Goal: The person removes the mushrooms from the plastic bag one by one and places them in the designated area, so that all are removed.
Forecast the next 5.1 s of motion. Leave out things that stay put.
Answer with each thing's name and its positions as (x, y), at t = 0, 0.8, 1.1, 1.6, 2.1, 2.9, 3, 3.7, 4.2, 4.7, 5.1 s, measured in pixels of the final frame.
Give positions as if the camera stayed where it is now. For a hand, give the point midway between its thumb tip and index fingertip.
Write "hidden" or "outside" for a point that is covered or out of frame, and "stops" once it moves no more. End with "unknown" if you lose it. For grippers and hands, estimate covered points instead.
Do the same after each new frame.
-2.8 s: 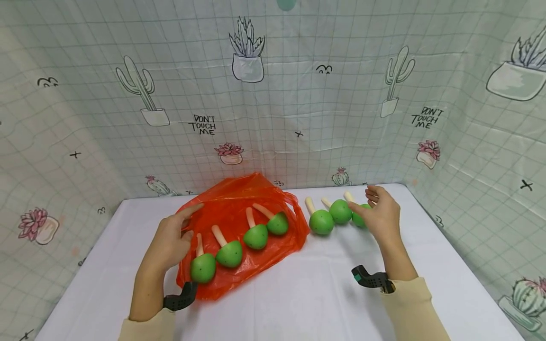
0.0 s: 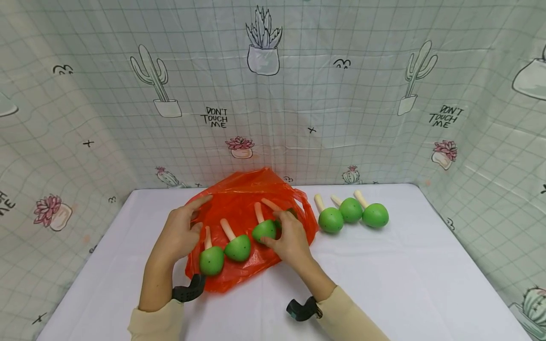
green toy mushroom with cream stem: (264, 228) (263, 228) (262, 229) (261, 229) (259, 229) (260, 222) (260, 220) (255, 224) (266, 218) (313, 186) (342, 177)
right hand: (267, 221) (267, 228) (267, 230) (267, 231) (263, 231) (264, 223) (264, 221) (262, 221) (276, 218) (324, 188) (352, 179)

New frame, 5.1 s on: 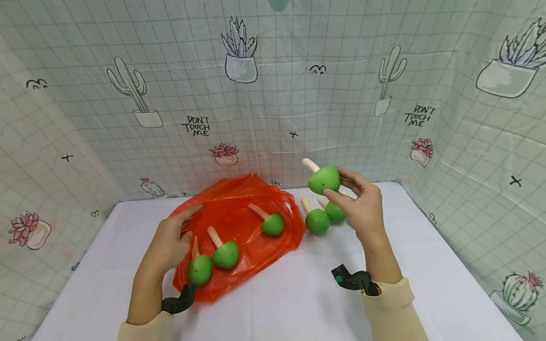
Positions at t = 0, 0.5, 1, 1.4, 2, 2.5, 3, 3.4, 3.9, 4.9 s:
green toy mushroom with cream stem: (322, 178) (349, 178) (367, 183) (378, 193) (382, 201) (383, 206) (381, 209) (382, 211) (383, 213) (387, 213)
right hand: (332, 180) (358, 178) (375, 183) (386, 192) (392, 202) (390, 208) (388, 210) (388, 208) (391, 208) (396, 207)

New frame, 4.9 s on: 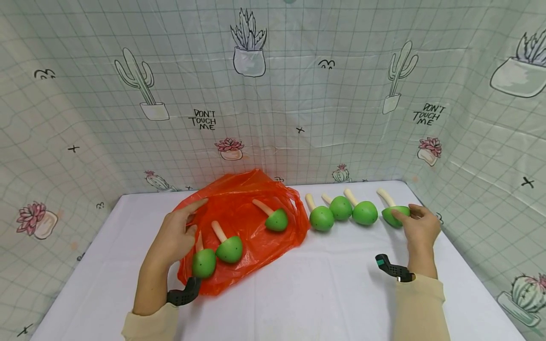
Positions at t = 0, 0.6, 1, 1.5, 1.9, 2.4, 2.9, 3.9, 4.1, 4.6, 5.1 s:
right hand: (402, 207) (408, 205) (400, 194) (373, 181) (339, 180) (288, 191) (251, 211) (234, 245) (233, 246) (232, 244) (231, 240)

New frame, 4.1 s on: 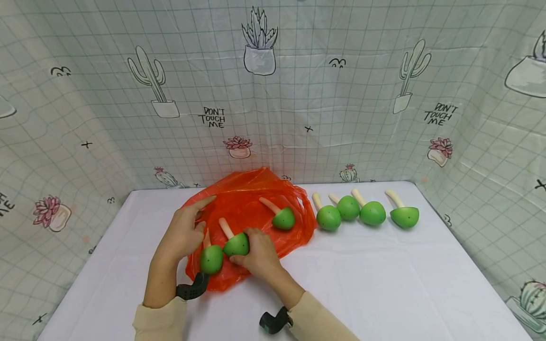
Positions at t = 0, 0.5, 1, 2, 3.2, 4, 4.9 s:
green toy mushroom with cream stem: (235, 242) (234, 242) (234, 239) (248, 231) (339, 196) (361, 214) (360, 229)
right hand: (240, 244) (239, 241) (238, 238) (253, 227) (342, 196) (363, 213) (363, 229)

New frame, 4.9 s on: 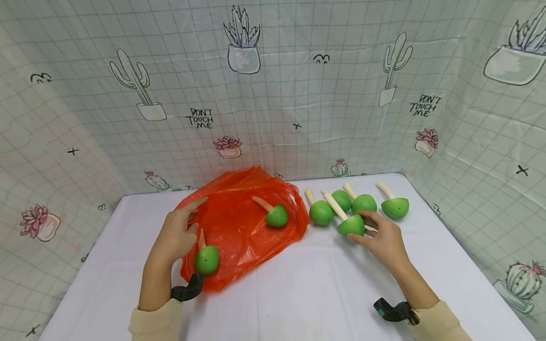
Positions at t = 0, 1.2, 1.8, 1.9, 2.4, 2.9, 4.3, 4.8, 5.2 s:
green toy mushroom with cream stem: (349, 223) (345, 232) stops
right hand: (354, 222) (351, 229) (336, 214) (327, 214) (275, 216) (237, 231) (211, 257) (210, 256) (214, 252)

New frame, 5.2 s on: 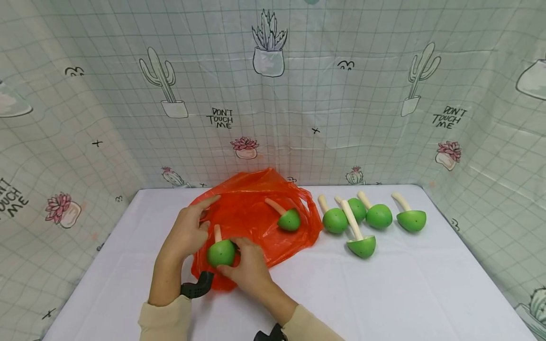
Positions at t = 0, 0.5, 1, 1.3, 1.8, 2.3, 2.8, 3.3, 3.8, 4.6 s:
green toy mushroom with cream stem: (221, 250) (231, 246) (238, 241) (247, 237) (271, 228) (309, 217) (358, 206) (398, 208) (410, 223) (404, 232)
right hand: (227, 252) (237, 246) (246, 241) (255, 236) (277, 226) (318, 218) (365, 209) (404, 211) (415, 225) (410, 233)

